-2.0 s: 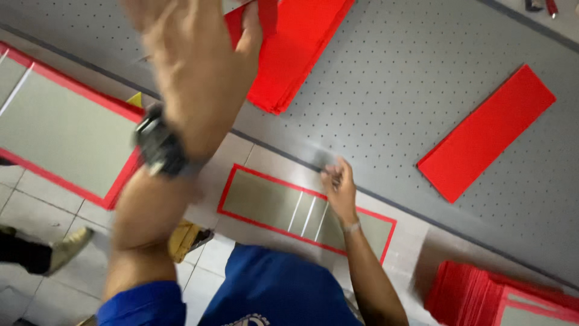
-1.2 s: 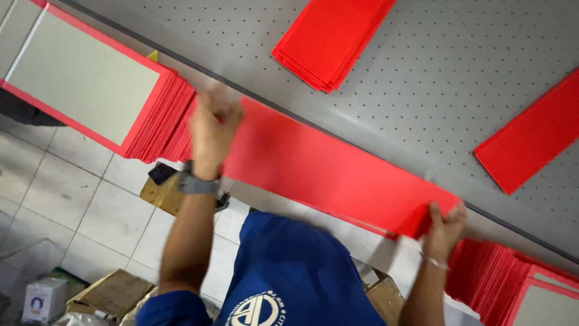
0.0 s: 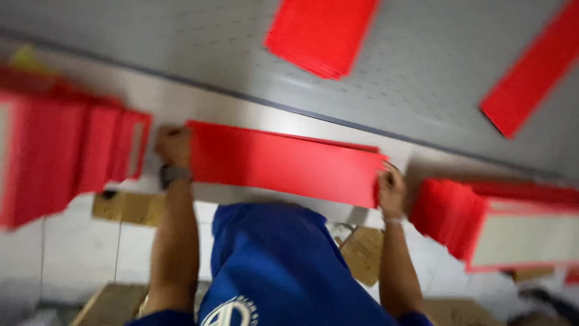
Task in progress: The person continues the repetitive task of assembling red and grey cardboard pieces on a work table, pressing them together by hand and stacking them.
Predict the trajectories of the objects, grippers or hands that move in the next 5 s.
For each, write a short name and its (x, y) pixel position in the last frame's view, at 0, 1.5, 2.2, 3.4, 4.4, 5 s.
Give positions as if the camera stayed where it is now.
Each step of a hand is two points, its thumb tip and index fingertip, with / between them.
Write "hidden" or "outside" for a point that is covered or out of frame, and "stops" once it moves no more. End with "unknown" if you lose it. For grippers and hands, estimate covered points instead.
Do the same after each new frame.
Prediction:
red paper sheet with white back: (285, 165) (281, 159) (301, 196) (301, 196) hidden hidden
red paper sheet with white back: hidden hidden hidden outside (291, 159) (289, 159)
grey cardboard cover with red border: (5, 158) (5, 158) (18, 136) (280, 149) hidden hidden
left hand: (183, 126)/(180, 130) (221, 166)/(207, 145) (216, 230)/(192, 210) (180, 23)/outside (186, 124)/(169, 122) (189, 120)/(177, 121)
right hand: (380, 176)/(384, 167) (357, 163)/(371, 150) (223, 161)/(224, 157) (311, 138)/(333, 118) (390, 171)/(405, 168) (382, 168)/(385, 163)

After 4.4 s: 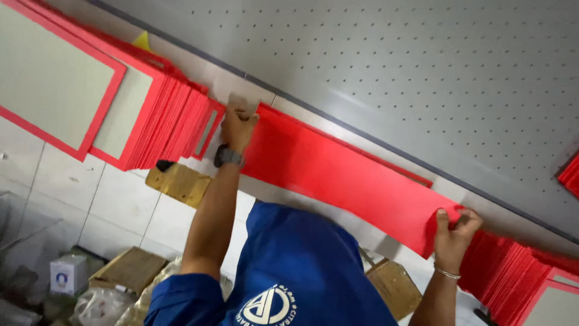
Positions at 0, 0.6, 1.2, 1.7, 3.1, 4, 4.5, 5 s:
red paper sheet with white back: (344, 177) (340, 176) (319, 169) (325, 163) hidden (287, 190) stops
red paper sheet with white back: hidden hidden hidden hidden hidden outside outside (215, 121)
grey cardboard cover with red border: (50, 74) (50, 74) (50, 74) (50, 74) (301, 182) (327, 171) stops
left hand: (259, 119)/(246, 113) (261, 116)/(251, 114) (253, 114)/(249, 110) (369, 200)/(386, 176) (206, 158)/(213, 144) (214, 34)/outside (275, 5)/outside (140, 124)/(147, 112)
right hand: (445, 218)/(462, 219) (435, 213)/(440, 208) (415, 196)/(423, 192) (419, 191)/(430, 192) (420, 211)/(449, 199) (376, 200)/(392, 188) (345, 143)/(365, 123) (337, 132)/(365, 110)

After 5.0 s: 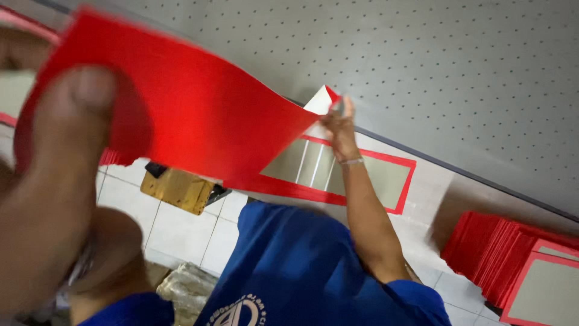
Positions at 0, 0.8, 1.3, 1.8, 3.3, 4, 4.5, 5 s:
red paper sheet with white back: (194, 113) (315, 172) (319, 170) (320, 160) (279, 164) stops
red paper sheet with white back: hidden hidden hidden hidden hidden (209, 5) outside (196, 72)
grey cardboard cover with red border: (14, 95) (14, 95) (14, 95) hidden (56, 89) (314, 158) (310, 161) (310, 161)
left hand: (109, 109)/(121, 102) (238, 129)/(226, 126) (238, 128)/(232, 126) (239, 128)/(229, 124) (243, 170)/(228, 156) (275, 141)/(262, 124) (245, 47)/(253, 8) (178, 106)/(178, 132)
right hand: (324, 124)/(351, 102) (423, 199)/(425, 195) (421, 198)/(425, 192) (404, 182)/(410, 175) (131, 106)/(164, 119) (394, 184)/(398, 184) (379, 176)/(399, 171) (319, 103)/(353, 88)

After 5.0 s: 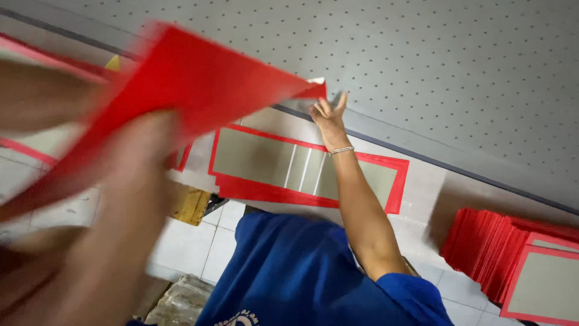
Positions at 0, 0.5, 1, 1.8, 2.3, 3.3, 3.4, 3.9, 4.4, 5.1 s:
red paper sheet with white back: (185, 91) (303, 158) (315, 178) (300, 176) (309, 178) (328, 164) (328, 164) (328, 164) (328, 164) hidden
red paper sheet with white back: hidden hidden hidden hidden hidden hidden hidden hidden outside (250, 82)
grey cardboard cover with red border: (45, 140) (45, 140) (45, 140) hidden hidden (44, 114) (48, 113) (296, 161) (313, 180) (313, 180)
left hand: (169, 126)/(170, 151) (201, 117)/(170, 101) (227, 137)/(222, 134) (229, 135)/(219, 132) (243, 134)/(217, 121) (242, 170)/(223, 154) (238, 175)/(226, 163) (282, 214)/(276, 209) (195, 49)/(182, 2) (226, 126)/(212, 93)
right hand: (311, 113)/(344, 95) (414, 190)/(438, 180) (411, 210)/(416, 197) (393, 194)/(399, 182) (391, 192)/(395, 182) (105, 134)/(152, 140) (127, 130)/(160, 142) (395, 181)/(403, 192) (404, 203)/(427, 201) (300, 121)/(332, 93)

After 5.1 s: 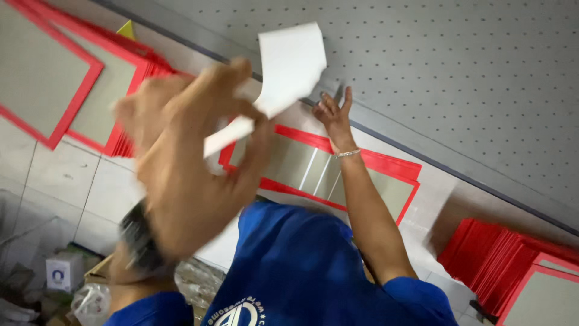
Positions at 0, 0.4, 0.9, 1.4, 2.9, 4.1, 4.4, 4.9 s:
red paper sheet with white back: (288, 72) (231, 252) (316, 202) (307, 188) (343, 179) (278, 199) (278, 199) hidden
grey cardboard cover with red border: (38, 68) (38, 68) (38, 68) (38, 68) (38, 68) (38, 68) (38, 68) (164, 136)
left hand: (252, 119)/(245, 82) (210, 208)/(183, 195) (234, 132)/(219, 122) (242, 129)/(230, 127) (235, 127)/(234, 126) (246, 161)/(226, 140) (227, 180)/(207, 167) (216, 171)/(229, 164)
right hand: (314, 113)/(350, 86) (336, 147)/(364, 120) (432, 216)/(461, 214) (426, 214)/(431, 211) (405, 198)/(408, 193) (333, 147)/(356, 141) (106, 184)/(31, 95) (341, 215)/(325, 184)

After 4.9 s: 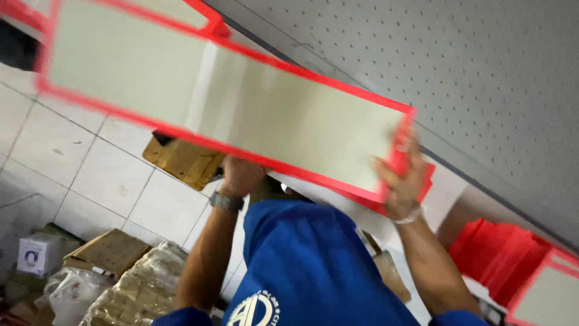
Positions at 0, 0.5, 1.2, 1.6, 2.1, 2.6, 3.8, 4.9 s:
grey cardboard cover with red border: (224, 95) (346, 165) (339, 162) stops
left hand: (243, 151)/(258, 147) (261, 160)/(257, 141) (323, 173)/(321, 140) (295, 132)/(280, 103) (294, 134)/(285, 103) (294, 134)/(282, 103) (289, 80)/(277, 54) outside
right hand: (385, 196)/(367, 167) (420, 214)/(442, 205) (352, 189)/(374, 177) (302, 159)/(310, 132) (299, 159)/(307, 131) (299, 158)/(306, 132) (301, 158)/(309, 132) (352, 134)/(369, 115)

